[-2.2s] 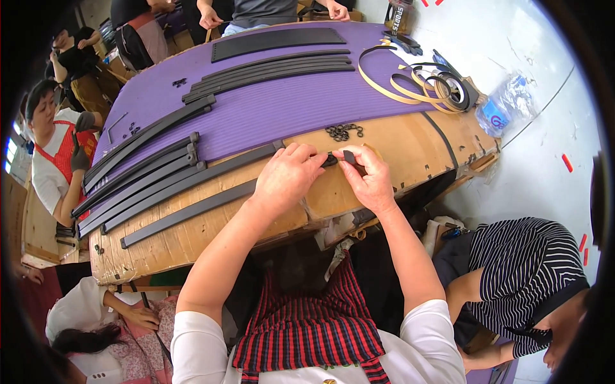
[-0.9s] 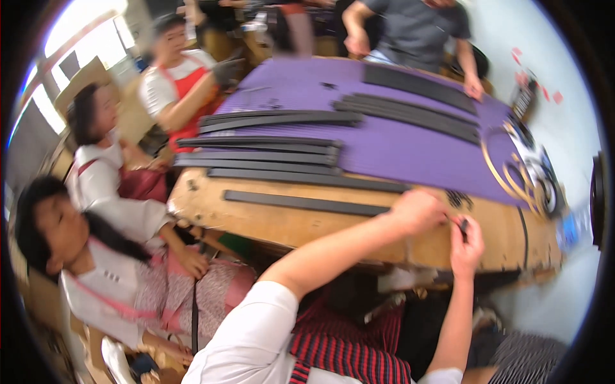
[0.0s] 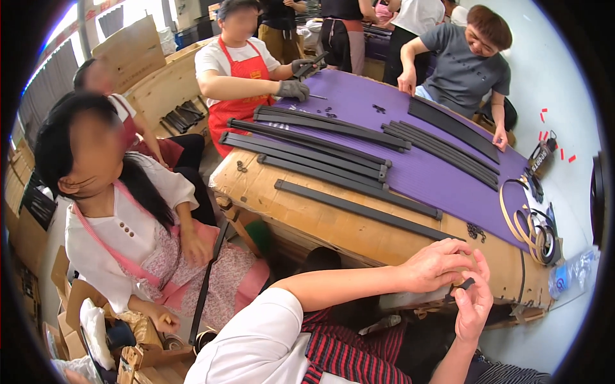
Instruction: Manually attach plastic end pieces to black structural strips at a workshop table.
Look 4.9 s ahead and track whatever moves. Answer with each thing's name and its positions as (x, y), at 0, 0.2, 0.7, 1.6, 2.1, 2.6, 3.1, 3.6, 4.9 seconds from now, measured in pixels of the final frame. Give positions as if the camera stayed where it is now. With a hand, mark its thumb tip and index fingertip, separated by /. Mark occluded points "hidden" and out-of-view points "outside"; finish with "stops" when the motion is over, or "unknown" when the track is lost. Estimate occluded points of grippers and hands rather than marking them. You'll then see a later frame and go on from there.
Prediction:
long black strip with end caps: (375, 215) (375, 215) (375, 215) (375, 215) (375, 215) (375, 215) (375, 215) (375, 213) (356, 212)
black foam tape with tan backing: (463, 286) (457, 283) (451, 279) (448, 292) (444, 290) (443, 297) (459, 284) (460, 272) (451, 272)
left hand: (457, 279)/(467, 270) (448, 280)/(458, 273) (437, 283)/(443, 277) (440, 292)/(452, 277) (441, 281)/(447, 281) (434, 301)/(446, 296) (458, 233)/(454, 227) (471, 243)/(462, 238) (459, 235)/(451, 234)
right hand: (459, 293)/(463, 275) (447, 291)/(454, 266) (451, 295)/(461, 263) (446, 306)/(453, 276) (447, 305)/(462, 283) (445, 298)/(440, 287) (465, 277)/(455, 283) (466, 255)/(457, 263) (460, 248)/(451, 258)

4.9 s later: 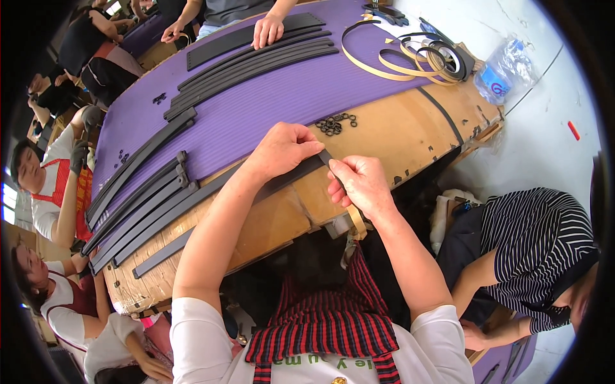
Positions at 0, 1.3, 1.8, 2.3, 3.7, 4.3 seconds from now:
long black strip with end caps: (207, 223) (199, 231) (199, 232) (207, 223) (207, 243) (204, 258)
black foam tape with tan backing: (344, 192) (345, 192) (345, 192) (345, 191) (351, 219) (355, 234)
left hand: (319, 146)/(311, 151) (319, 147)/(311, 148) (320, 147)/(311, 149) (316, 146)/(314, 147) (337, 178)/(323, 153) (361, 200)/(330, 171)
right hand: (332, 161)/(331, 179) (329, 161)/(330, 179) (329, 159)/(331, 177) (325, 158)/(328, 172) (347, 175)/(333, 174) (354, 197)/(338, 201)

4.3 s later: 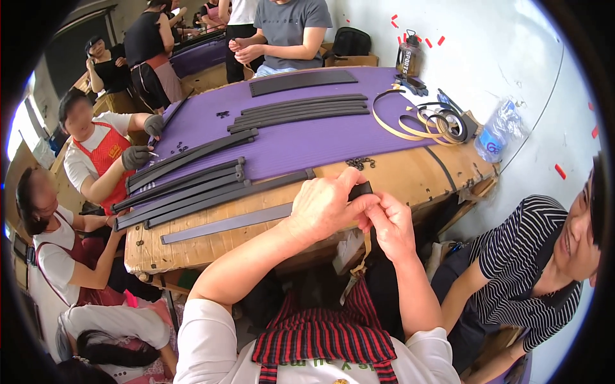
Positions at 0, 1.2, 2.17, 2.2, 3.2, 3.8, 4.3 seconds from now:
long black strip with end caps: (264, 214) (260, 207) (249, 191) (246, 192) (254, 205) (250, 205) (247, 209)
black foam tape with tan backing: (366, 226) (365, 219) (357, 206) (356, 208) (391, 142) (429, 168) (392, 202)
left hand: (373, 200)/(356, 182) (341, 195)/(334, 183) (321, 178)/(317, 169) (319, 175)/(313, 166) (331, 191)/(332, 175) (332, 187)/(335, 176) (327, 190)/(329, 177)
right hand: (369, 199)/(357, 204) (346, 191)/(346, 171) (332, 180)/(333, 164) (332, 177)/(336, 163) (386, 97)/(386, 100) (425, 148)/(428, 145) (408, 207)/(426, 180)

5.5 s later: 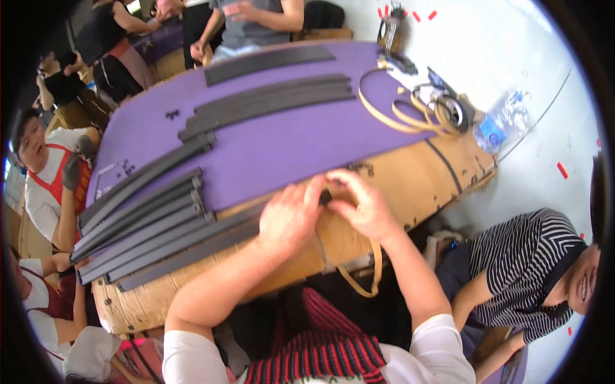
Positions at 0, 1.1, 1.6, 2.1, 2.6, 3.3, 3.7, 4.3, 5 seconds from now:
long black strip with end caps: (219, 242) (222, 244) (216, 249) (218, 246) (221, 250) (222, 251) (246, 238) (245, 237) (278, 227)
black foam tape with tan backing: (376, 248) (388, 241) (381, 234) (357, 203) (370, 229) (402, 203) (382, 180) (404, 219) (317, 262)
small black plastic ring: hidden hidden hidden hidden hidden hidden hidden (373, 163) (287, 240)
left hand: (317, 210)/(318, 177) (331, 212)/(330, 172) (325, 207)/(325, 166) (309, 210)/(318, 169) (304, 220)/(312, 177) (308, 221)/(324, 188) (334, 210)/(340, 184) (254, 246)/(250, 230) (271, 247)/(266, 237)
right hand: (334, 203)/(332, 175) (338, 201)/(333, 184) (336, 203)/(338, 175) (327, 205)/(326, 174) (326, 213)/(324, 180) (414, 170)/(419, 158) (372, 181)/(373, 167) (376, 165)/(375, 153) (295, 237)/(292, 215)

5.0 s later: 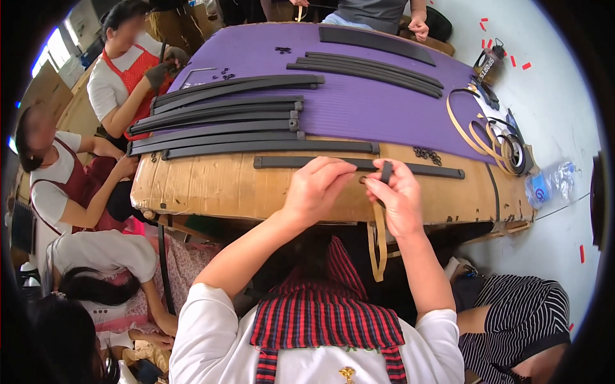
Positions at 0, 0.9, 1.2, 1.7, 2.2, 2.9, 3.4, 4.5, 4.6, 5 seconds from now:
long black strip with end caps: (363, 164) (352, 167) (368, 171) (382, 172) (384, 170) (384, 170) (391, 168) stops
black foam tape with tan backing: (379, 209) (364, 223) (382, 226) (382, 222) (383, 218) (382, 221) (371, 221) stops
small black plastic ring: (363, 180) hidden hidden (291, 172) (294, 167) stops
left hand: (349, 179)/(350, 167) (262, 164)/(259, 152) (273, 175)/(272, 163) (292, 180)/(290, 168) (294, 177)/(295, 161) (287, 180)/(293, 170) (290, 174)/(292, 168) (295, 175)/(294, 158) stops
right hand: (372, 179)/(376, 162) (331, 171)/(330, 151) (347, 178)/(344, 159) (364, 180)/(367, 161) (367, 177)/(370, 160) (365, 177)/(366, 163) (357, 176)/(354, 169) stops

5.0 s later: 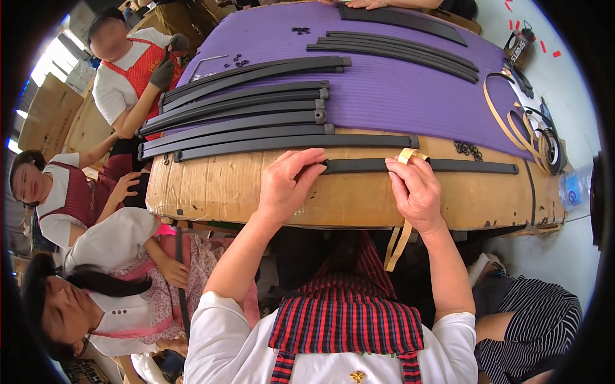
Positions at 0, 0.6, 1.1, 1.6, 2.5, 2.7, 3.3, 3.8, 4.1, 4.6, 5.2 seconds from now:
black foam tape with tan backing: (406, 227) (404, 225) (380, 249) (378, 264) (356, 252) (351, 247) (341, 252) (332, 237) (327, 230) (331, 185) (329, 180)
left hand: (321, 168)/(320, 153) (321, 167)/(320, 153) (351, 240)/(367, 202) (345, 239)/(348, 217) (347, 267)/(349, 233) (327, 241)/(308, 196) (333, 247)/(326, 237) (318, 230)/(316, 214) (313, 212)/(305, 203) (323, 149)/(316, 149) (326, 148)/(321, 150)
right hand: (396, 173)/(392, 165) (394, 171)/(392, 164) (384, 246)/(374, 214) (372, 260)/(368, 220) (360, 263)/(351, 265) (354, 258)/(348, 263) (345, 259)/(336, 252) (339, 246)/(329, 251) (333, 242)/(323, 247) (334, 192)/(326, 204) (332, 184)/(321, 198)

